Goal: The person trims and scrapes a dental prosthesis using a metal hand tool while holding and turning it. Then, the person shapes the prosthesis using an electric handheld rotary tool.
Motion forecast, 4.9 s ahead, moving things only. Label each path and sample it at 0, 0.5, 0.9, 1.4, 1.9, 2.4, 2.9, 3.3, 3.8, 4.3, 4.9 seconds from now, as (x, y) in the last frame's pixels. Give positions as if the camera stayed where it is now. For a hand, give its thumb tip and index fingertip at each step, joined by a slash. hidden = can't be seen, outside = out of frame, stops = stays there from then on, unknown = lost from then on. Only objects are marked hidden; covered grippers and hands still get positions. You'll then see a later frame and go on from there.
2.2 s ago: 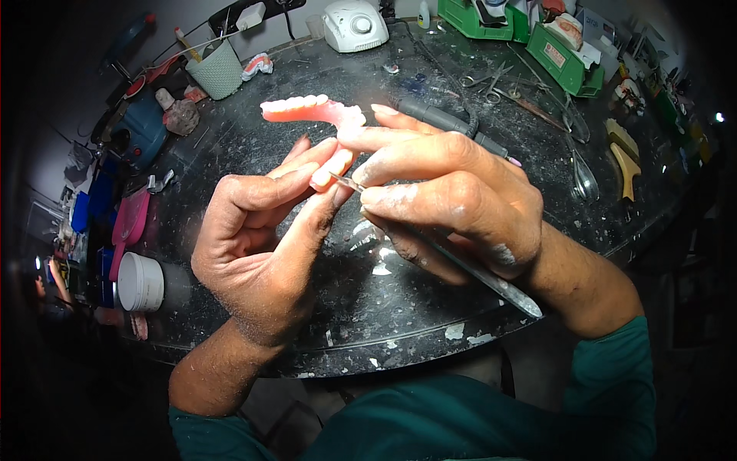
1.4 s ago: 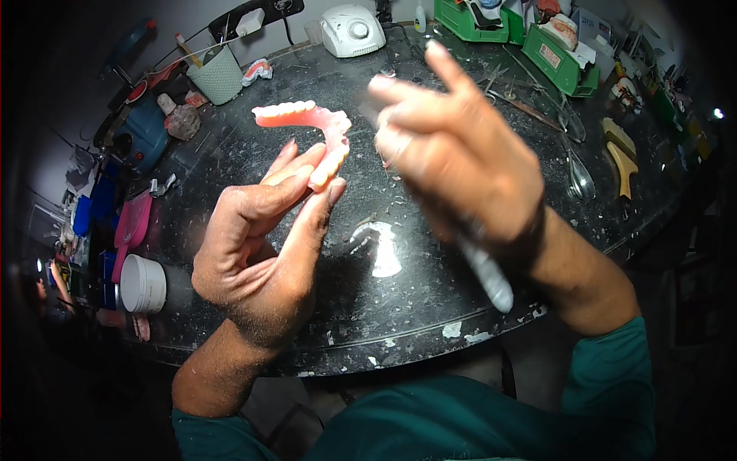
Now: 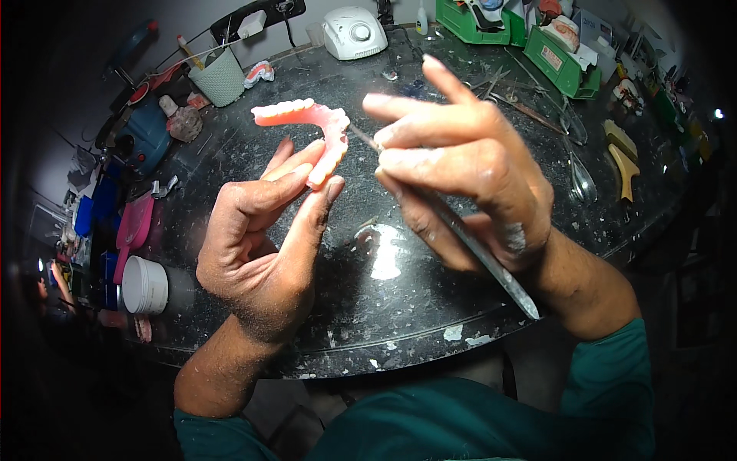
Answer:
pink denture with white teeth: (327, 121) (337, 121) (328, 141) (336, 151) (334, 160) (334, 159) (331, 159) (328, 160) (326, 160) stops
metal scalpel: (444, 216) (431, 254) (442, 218) (450, 177) (437, 211) (436, 233) stops
left hand: (322, 191)/(302, 176) (319, 197)/(307, 179) (322, 187)/(298, 169) (313, 173)/(307, 157) (322, 192)/(295, 175) (321, 204)/(293, 180) (314, 205)/(294, 172) (313, 202)/(290, 170) (313, 203)/(293, 167) (316, 202)/(288, 168) (318, 205)/(286, 168)
right hand: (394, 183)/(391, 168) (367, 227)/(364, 206) (379, 189)/(373, 147) (396, 157)/(388, 126) (385, 194)/(377, 163) (380, 225)/(370, 194) (384, 234)/(373, 202) (381, 222)/(375, 201) (381, 225)/(372, 200) (381, 222)/(369, 199) (393, 236)/(371, 204)

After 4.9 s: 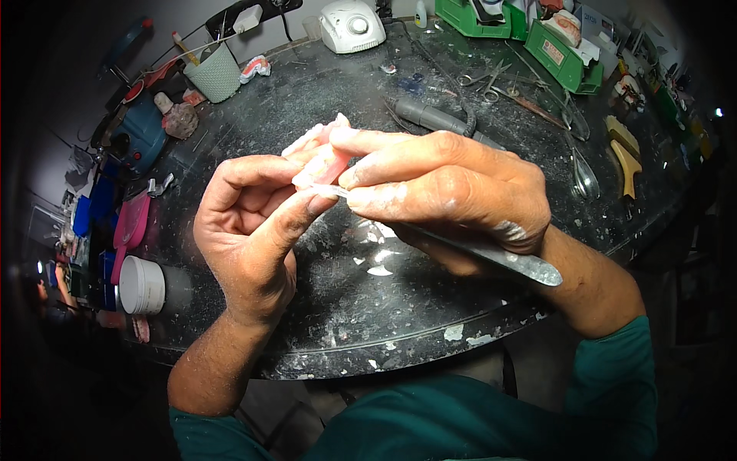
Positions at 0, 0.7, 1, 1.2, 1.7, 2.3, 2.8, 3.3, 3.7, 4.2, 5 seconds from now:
metal scalpel: (442, 234) (442, 225) (445, 225) (444, 224) (444, 230) (437, 238) (439, 237) (441, 233) (432, 247) (439, 244) (437, 240)
right hand: (393, 236)/(371, 202) (379, 214)/(367, 201) (383, 222)/(365, 196) (379, 217)/(363, 199) (393, 227)/(362, 193) (383, 221)/(356, 189) (378, 209)/(374, 189) (385, 222)/(361, 191) (375, 215)/(361, 191) (373, 218)/(366, 193) (375, 214)/(358, 192)

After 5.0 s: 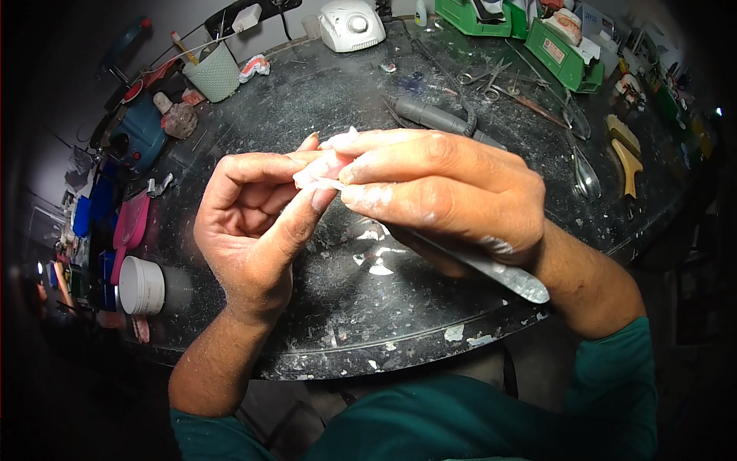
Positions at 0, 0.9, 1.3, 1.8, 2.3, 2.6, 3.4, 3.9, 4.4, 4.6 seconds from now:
pink denture with white teeth: (322, 164) (323, 162) (324, 162) (324, 162) (324, 160) (313, 163) (323, 169) (315, 160) (338, 148) (346, 143)
metal scalpel: (435, 241) (435, 239) (434, 236) (434, 232) (441, 239) (439, 234) (448, 228) (454, 188) (454, 172) (451, 173)
left hand: (320, 194)/(284, 162) (316, 198)/(285, 161) (316, 198)/(284, 163) (320, 194)/(284, 168) (318, 196)/(282, 166) (296, 195)/(268, 160) (319, 200)/(282, 166) (300, 191)/(274, 158) (272, 171)/(299, 137) (296, 171)/(303, 117)

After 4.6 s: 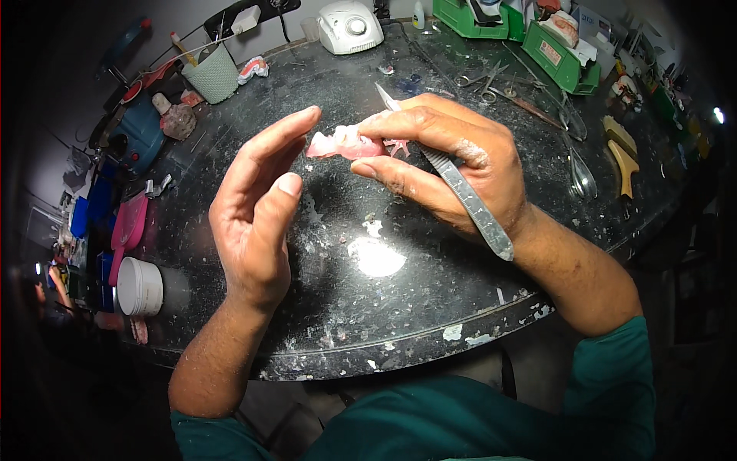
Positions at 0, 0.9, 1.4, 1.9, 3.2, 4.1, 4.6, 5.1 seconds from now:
pink denture with white teeth: (346, 144) (313, 199) (296, 234) (300, 239) (305, 249) (306, 250) (306, 252) (304, 245)
metal scalpel: (450, 174) (447, 179) (420, 280) (418, 284) (424, 295) (429, 291) stops
left hand: (296, 172)/(303, 118) (273, 183)/(309, 159) (321, 275)/(305, 216) (327, 279)/(319, 223) (329, 276)/(331, 239) (340, 289)/(327, 231) (331, 281)/(329, 239) (334, 273)/(334, 228)
right hand: (371, 170)/(363, 133) (399, 172)/(375, 108) (370, 273)/(360, 254) (364, 280)/(365, 271) (366, 281)/(392, 284) (373, 281)/(375, 281) (374, 283)/(396, 282) (373, 278)/(412, 283)

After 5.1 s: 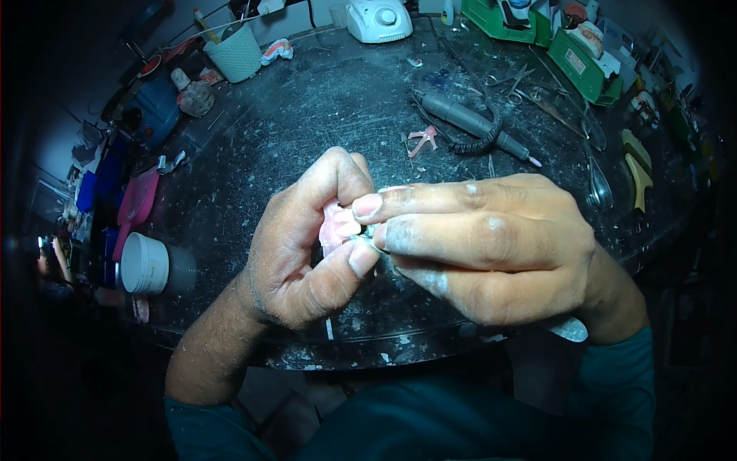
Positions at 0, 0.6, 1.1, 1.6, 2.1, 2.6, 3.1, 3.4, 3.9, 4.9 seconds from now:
left hand: (370, 257)/(368, 213) (378, 252)/(363, 208) (373, 266)/(356, 209) (378, 268)/(353, 209) (376, 268)/(354, 208) (369, 261)/(350, 211) (371, 258)/(360, 207) (370, 261)/(356, 209) (371, 263)/(358, 211) (369, 255)/(364, 212)
right hand: (406, 266)/(446, 273) (402, 256)/(448, 272) (407, 268)/(422, 265) (402, 268)/(416, 260) (402, 267)/(416, 259) (402, 264)/(419, 261) (396, 259)/(447, 277) (402, 266)/(425, 270) (404, 266)/(420, 267) (402, 260)/(446, 273)

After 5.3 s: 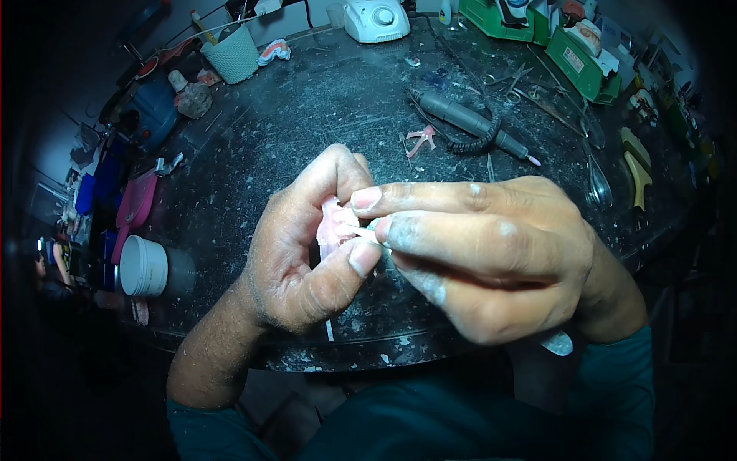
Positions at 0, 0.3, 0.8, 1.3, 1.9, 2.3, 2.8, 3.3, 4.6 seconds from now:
pink denture with white teeth: (336, 226) (331, 227) (332, 226) (331, 217) (335, 210) (338, 208) (334, 225) (352, 170) (362, 195)
metal scalpel: (461, 288) (465, 288) (465, 287) (461, 281) (457, 268) (459, 265) (468, 277) (501, 191) (518, 150)
left hand: (368, 255)/(358, 208) (366, 265)/(355, 207) (364, 263)/(359, 211) (370, 245)/(361, 203) (373, 232)/(361, 199) (373, 227)/(365, 196) (371, 259)/(351, 203) (339, 200)/(335, 142) (349, 234)/(331, 167)
right hand: (405, 256)/(437, 279) (407, 262)/(423, 273) (401, 258)/(427, 269) (406, 254)/(443, 267) (413, 236)/(452, 264) (404, 246)/(437, 259) (411, 274)/(423, 252) (450, 141)/(423, 97) (487, 132)/(484, 68)

